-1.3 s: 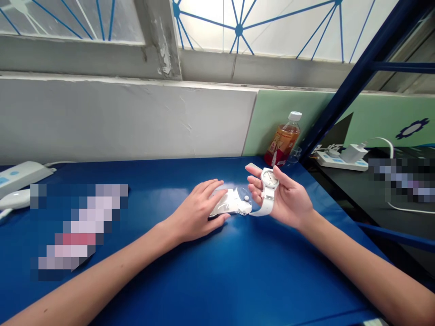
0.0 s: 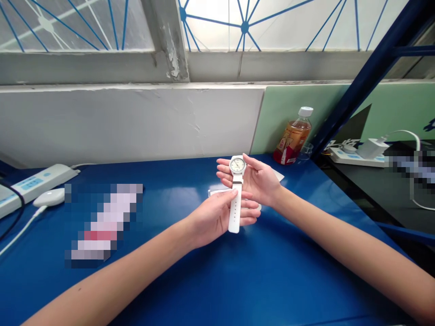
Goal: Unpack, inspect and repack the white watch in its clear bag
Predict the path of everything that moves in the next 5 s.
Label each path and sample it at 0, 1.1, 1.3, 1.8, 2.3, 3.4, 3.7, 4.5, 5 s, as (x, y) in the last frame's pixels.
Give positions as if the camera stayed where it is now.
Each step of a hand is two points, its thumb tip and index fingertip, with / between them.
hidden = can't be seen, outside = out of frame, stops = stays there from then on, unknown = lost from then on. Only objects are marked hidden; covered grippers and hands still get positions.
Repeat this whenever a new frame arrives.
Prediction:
white wristwatch: (237, 179) (240, 178) (240, 176) (243, 167) (237, 178) (236, 181) (236, 183) (245, 192) (249, 193)
clear plastic bag with white card and tag: (220, 192) (220, 192) (220, 192) (220, 192) (220, 192) (220, 192) (220, 192) (220, 192) (235, 203)
left hand: (240, 189)/(253, 198) (246, 193)/(260, 199) (244, 191)/(257, 197) (243, 190)/(247, 181) (247, 197)/(252, 193) (245, 189)/(251, 200) (247, 192)/(257, 206) (231, 198)/(241, 188) (238, 214)/(236, 189)
right hand: (241, 157)/(221, 161) (235, 162)/(224, 156) (238, 158)/(228, 152) (246, 146)/(246, 150) (234, 157)/(228, 166) (243, 149)/(216, 167) (230, 159)/(217, 170) (243, 193)/(238, 188) (253, 194)/(248, 187)

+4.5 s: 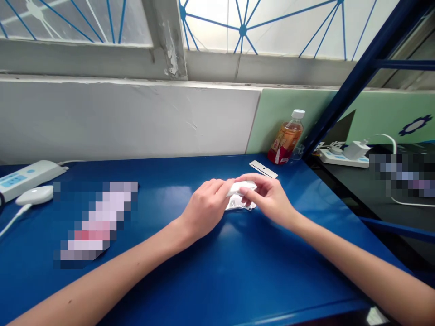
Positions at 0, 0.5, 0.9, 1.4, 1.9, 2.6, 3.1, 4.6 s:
white wristwatch: (242, 188) (245, 190) (253, 185) (250, 189) (250, 192) hidden hidden hidden
clear plastic bag with white card and tag: (236, 202) (232, 200) (230, 195) (231, 197) stops
left hand: (229, 194)/(238, 185) (235, 211)/(233, 187) (232, 205)/(231, 189) (233, 206)/(230, 191) (233, 206)/(230, 189) (233, 208)/(232, 191) (233, 208)/(232, 190) (233, 212)/(233, 188)
right hand: (240, 189)/(236, 185) (249, 191)/(245, 185) (260, 181)/(256, 181) (250, 188)/(248, 184) (250, 191)/(247, 191) (249, 194)/(242, 191) (250, 192)/(245, 185) (245, 204)/(239, 199)

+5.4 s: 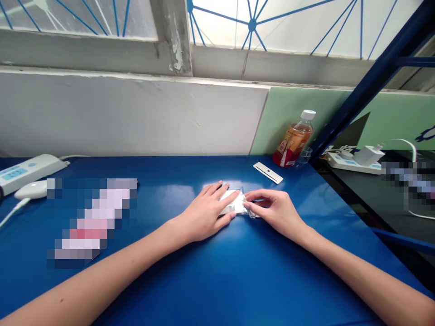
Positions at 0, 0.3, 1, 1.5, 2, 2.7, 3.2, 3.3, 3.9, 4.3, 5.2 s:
white wristwatch: hidden hidden hidden hidden hidden hidden (239, 189) (244, 185) (249, 195) (243, 199) (244, 199)
clear plastic bag with white card and tag: (235, 202) (234, 202) (234, 202) (233, 202) (232, 201) (234, 201) (236, 191) (242, 187) (250, 203) (247, 209) (246, 209)
left hand: (233, 215)/(238, 194) (233, 215)/(238, 194) (233, 214)/(238, 194) (234, 214)/(234, 191) (234, 215)/(229, 186) (237, 215)/(232, 191) (227, 199)/(230, 180) (226, 197)/(228, 178) (234, 220)/(235, 177) (236, 228)/(234, 183) (240, 233)/(237, 187)
right hand: (245, 204)/(245, 201) (245, 206)/(239, 200) (248, 209)/(235, 203) (247, 210)/(235, 202) (248, 201)/(239, 196) (254, 197)/(239, 190) (255, 192)/(250, 188) (262, 186)/(257, 185) (261, 182)/(256, 183) (252, 189)/(247, 183) (247, 208)/(240, 185)

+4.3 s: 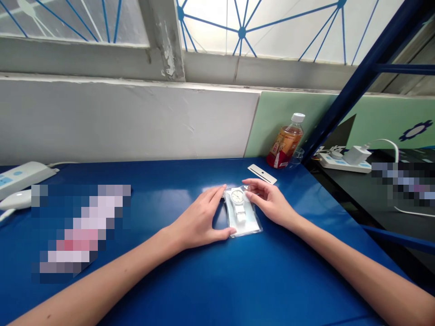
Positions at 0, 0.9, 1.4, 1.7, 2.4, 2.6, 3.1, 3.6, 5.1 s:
clear plastic bag with white card and tag: (242, 212) (241, 212) (241, 212) (241, 210) (235, 206) (233, 205) stops
left hand: (232, 231)/(229, 186) (235, 237)/(232, 191) (235, 236)/(231, 191) (233, 233)/(231, 192) (231, 220)/(232, 196) (230, 218)/(230, 196) (228, 222)/(227, 195) (224, 216)/(226, 195) (225, 216)/(226, 193)
right hand: (246, 192)/(242, 186) (242, 211)/(235, 188) (241, 211)/(236, 188) (243, 210)/(237, 185) (245, 200)/(243, 189) (242, 213)/(238, 188) (245, 221)/(237, 188) (246, 219)/(239, 189) (249, 202)/(238, 189)

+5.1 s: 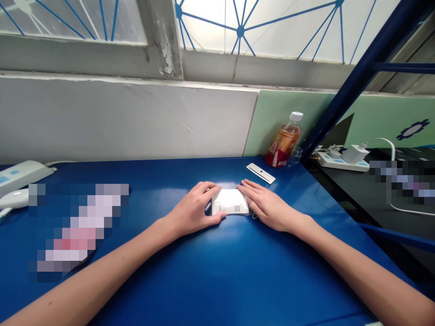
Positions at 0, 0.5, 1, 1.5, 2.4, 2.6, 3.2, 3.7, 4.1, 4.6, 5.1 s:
white wristwatch: hidden hidden hidden hidden (246, 197) (246, 197) (250, 192) (248, 192) (255, 193) (258, 189) (255, 188)
right hand: (247, 201)/(236, 187) (250, 201)/(235, 189) (263, 199)/(237, 190) (252, 201)/(248, 203) (251, 203)/(247, 196) (246, 210)/(240, 195) (251, 198)/(246, 186) (247, 201)/(248, 189) (251, 198)/(252, 190) (252, 185)/(258, 192) (254, 185)/(246, 185)

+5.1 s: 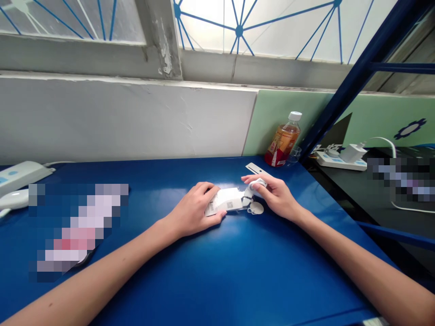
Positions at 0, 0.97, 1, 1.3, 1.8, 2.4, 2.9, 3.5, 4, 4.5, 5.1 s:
white wristwatch: (254, 187) (234, 171) (234, 173) (226, 179) (226, 175) (224, 176) (225, 175) (225, 175) (229, 168) (228, 180) (230, 181)
clear plastic bag with white card and tag: (226, 200) (212, 193) stops
left hand: (223, 212)/(224, 194) (237, 216)/(245, 198) (240, 214)/(248, 200) (237, 190)/(247, 202) (233, 188)/(245, 201) (231, 190)/(248, 205) (232, 187)/(246, 201) (231, 188)/(245, 202) (233, 184)/(239, 192) (241, 198)/(248, 203) (242, 199)/(254, 204)
right hand: (253, 184)/(246, 185) (226, 156)/(216, 153) (224, 155)/(214, 152) (232, 147)/(207, 148) (226, 157)/(206, 159) (229, 153)/(204, 164) (229, 153)/(204, 165) (231, 154)/(206, 161) (232, 149)/(219, 152) (221, 164)/(206, 161) (224, 155)/(204, 160)

